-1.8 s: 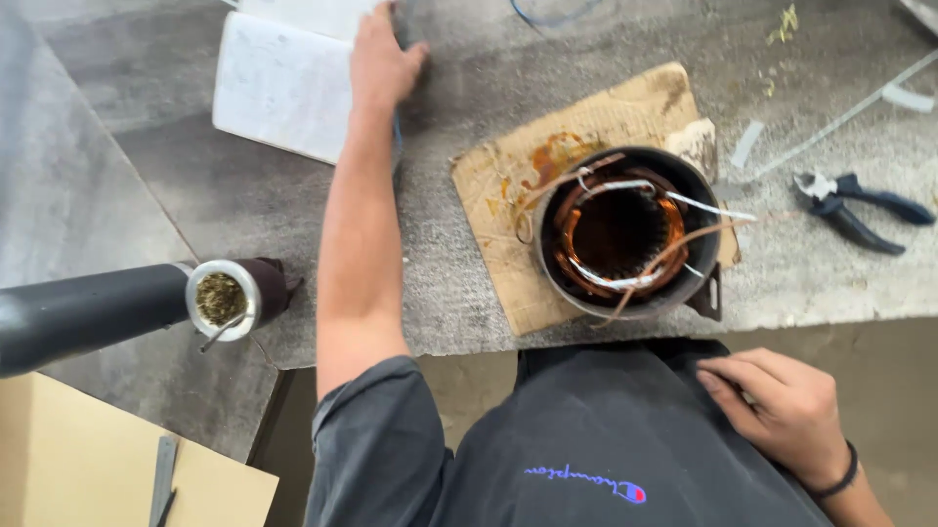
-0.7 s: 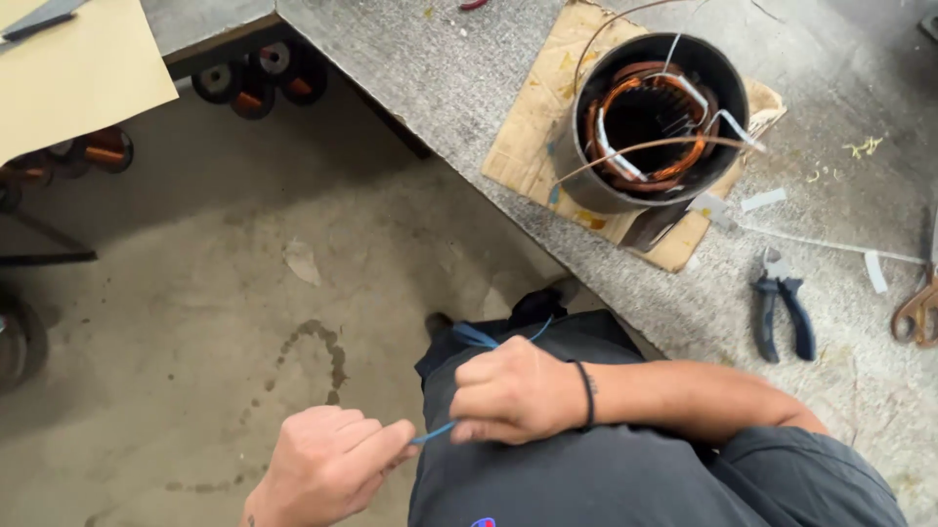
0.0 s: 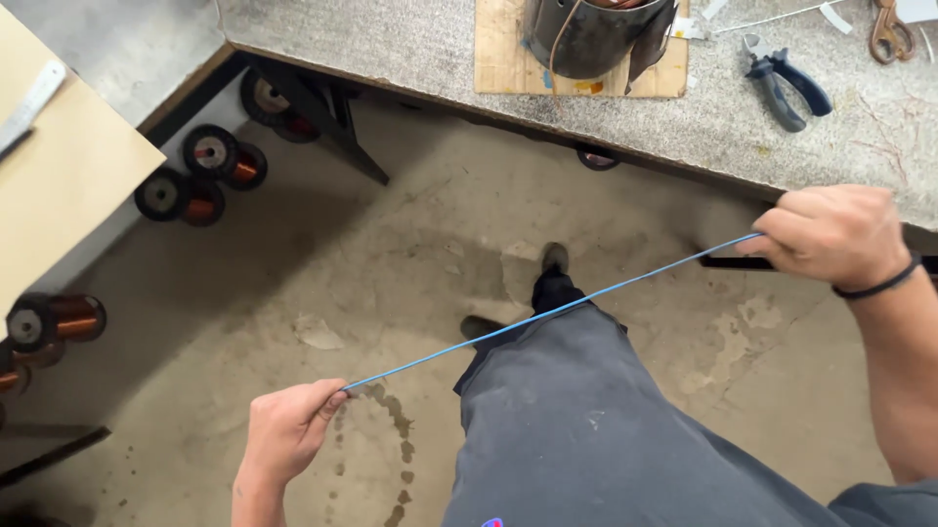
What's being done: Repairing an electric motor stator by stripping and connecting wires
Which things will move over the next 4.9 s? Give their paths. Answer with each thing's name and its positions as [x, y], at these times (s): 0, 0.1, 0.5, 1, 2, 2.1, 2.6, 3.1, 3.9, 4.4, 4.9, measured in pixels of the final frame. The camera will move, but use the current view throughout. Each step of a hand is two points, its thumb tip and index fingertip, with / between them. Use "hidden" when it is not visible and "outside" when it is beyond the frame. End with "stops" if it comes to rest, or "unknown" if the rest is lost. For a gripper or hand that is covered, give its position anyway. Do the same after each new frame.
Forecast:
blue insulated wire: [554, 310] [558, 311] [547, 321] [254, 351] [401, 439] [408, 456] [443, 453] [461, 385] [437, 278] [435, 221] [478, 125]
left hand: [336, 395]/[342, 396] [335, 396]/[342, 397] [304, 396]/[312, 400] [230, 430]/[236, 427] [396, 437]/[392, 434] [404, 459]/[398, 459] outside outside [401, 305]/[423, 295] [417, 237]/[421, 213] [507, 243]/[516, 229]
right hand: [737, 235]/[781, 234] [754, 232]/[793, 232] [760, 247]/[827, 243] unknown

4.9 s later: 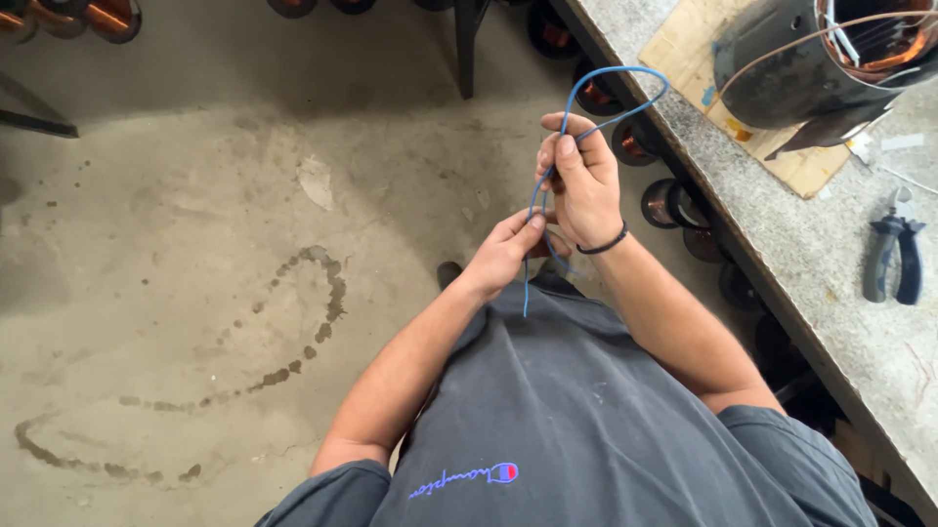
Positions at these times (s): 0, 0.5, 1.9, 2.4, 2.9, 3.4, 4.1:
blue insulated wire: [616, 88] [544, 133] [650, 102] [635, 166] [628, 175] [624, 169] [643, 193]
left hand: [548, 218]/[563, 213] [536, 211]/[552, 228] [556, 208]/[561, 236] [557, 229]/[564, 242] [537, 234]/[541, 262] [536, 245]/[529, 263] [535, 257]/[527, 275]
right hand: [566, 139]/[548, 120] [545, 161]/[523, 151] [769, 53]/[727, 47] [817, 48]/[783, 39] [805, 29]/[760, 55] [780, 35]/[742, 62] [741, 87]/[718, 89]

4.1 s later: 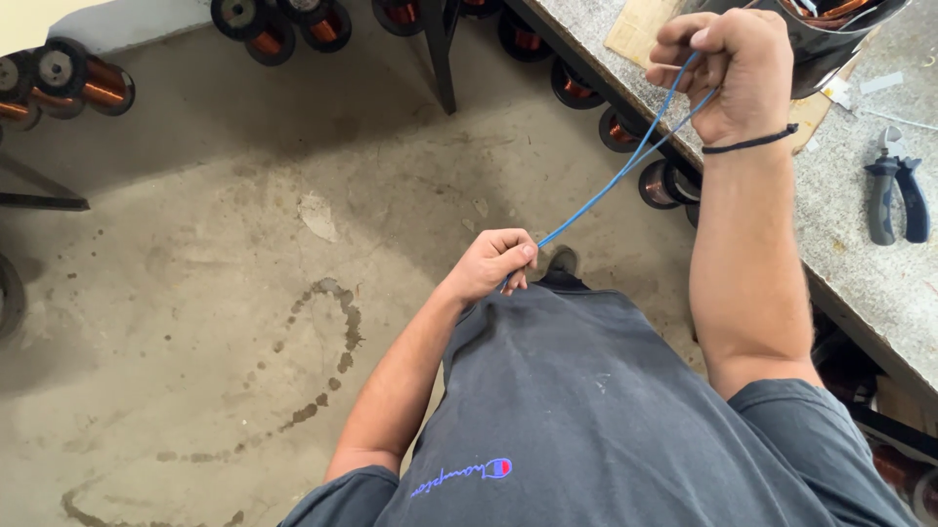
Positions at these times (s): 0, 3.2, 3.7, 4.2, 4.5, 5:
blue insulated wire: [627, 167] [550, 167] [543, 178] [545, 213] [533, 226] [515, 244]
left hand: [533, 248]/[529, 267] [491, 262]/[496, 268] [478, 267]/[482, 273] [496, 271]/[498, 273] [480, 273]/[482, 275] [473, 277]/[474, 268]
right hand: [702, 49]/[680, 55] [619, 31]/[626, 52] [636, 36]/[630, 59] [657, 49]/[635, 125] [657, 90]/[626, 152] [589, 119]/[593, 177]

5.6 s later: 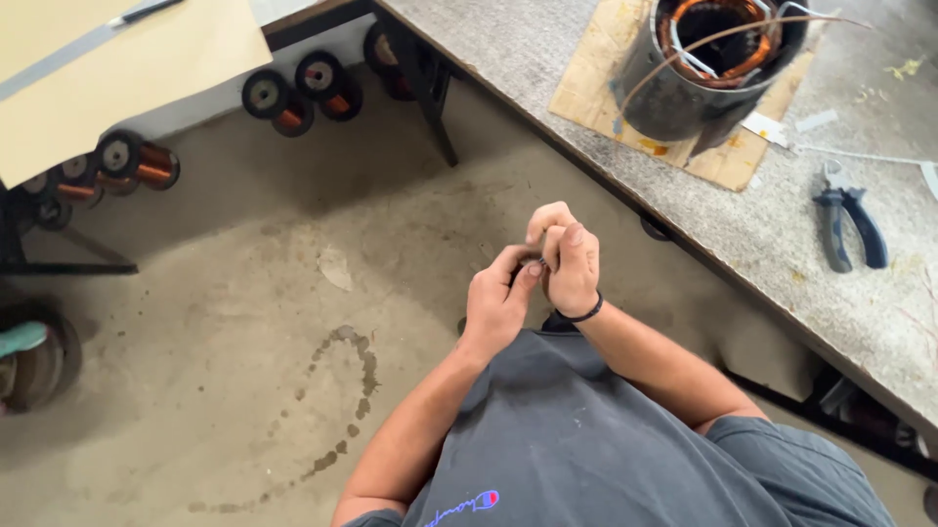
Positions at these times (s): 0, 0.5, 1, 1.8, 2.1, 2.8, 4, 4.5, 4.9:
blue insulated wire: [539, 261] [589, 239] [553, 229] [482, 258] [473, 264] [481, 270] [431, 308] [484, 259] [469, 256]
blue-handled cutting pliers: [846, 214] [846, 214] [848, 212] [522, 313] [519, 314] [524, 314] [834, 219] [819, 241] [819, 241]
left hand: [534, 264]/[544, 250] [574, 246]/[582, 250] [539, 234]/[539, 240] [467, 259]/[476, 249] [456, 263]/[467, 254] [457, 267]/[475, 261] [402, 237]/[420, 238] [477, 265]/[485, 255] [453, 265]/[459, 258]
right hand: [579, 228]/[554, 274] [709, 220]/[693, 209] [843, 233]/[857, 230] [553, 366]/[481, 325] [552, 367]/[477, 323] [550, 365]/[483, 318] [804, 244]/[826, 235] [508, 240]/[504, 241] [505, 242]/[499, 244]

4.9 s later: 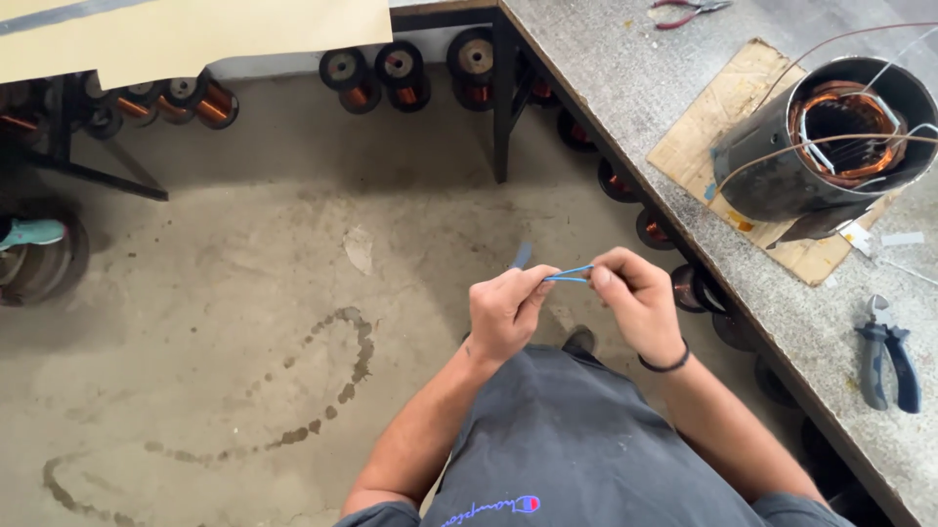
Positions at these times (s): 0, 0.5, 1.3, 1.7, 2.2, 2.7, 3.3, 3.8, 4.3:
blue insulated wire: [561, 275] [559, 288] [574, 304] [573, 307] [546, 299] [528, 307] [528, 285] [561, 333] [525, 354]
left hand: [549, 280]/[555, 275] [542, 290]/[557, 279] [496, 308]/[505, 307] [479, 313]/[482, 324] [511, 301]/[513, 303] [497, 307]/[496, 307] [504, 300]/[518, 301] [531, 331]/[525, 329] [513, 346]/[518, 349]
right hand: [598, 271]/[588, 272] [585, 292]/[587, 295] [648, 305]/[653, 310] [676, 303]/[684, 308] [553, 307]/[570, 245] [549, 316]/[548, 318] [657, 326]/[656, 325] [584, 351]/[594, 317] [531, 367]/[532, 361]

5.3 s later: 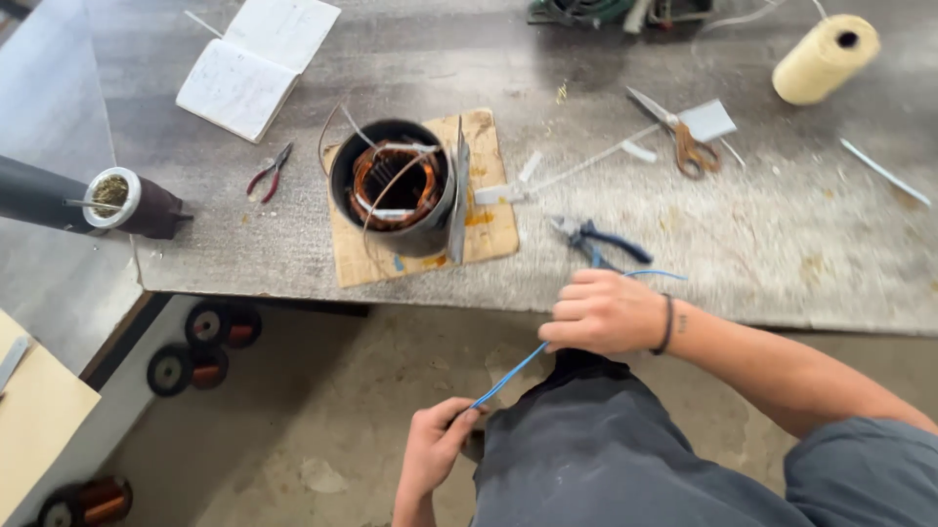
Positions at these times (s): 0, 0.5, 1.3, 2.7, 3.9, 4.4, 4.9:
blue insulated wire: [513, 372] [576, 191] hidden outside [433, 391] [508, 335] [460, 375]
blue-handled cutting pliers: [598, 242] [598, 242] [612, 232] [390, 489] [575, 261] [568, 240] [568, 240]
left hand: [475, 412]/[486, 414] [510, 262]/[516, 264] [427, 365]/[427, 382] outside [426, 393]/[434, 377] [504, 343]/[494, 322] [422, 454]/[435, 456]
right hand: [545, 352]/[554, 333] [641, 139]/[640, 132] [626, 252]/[594, 215] [417, 490]/[369, 479] [597, 288]/[586, 244] [504, 325]/[505, 322] [484, 302]/[490, 301]

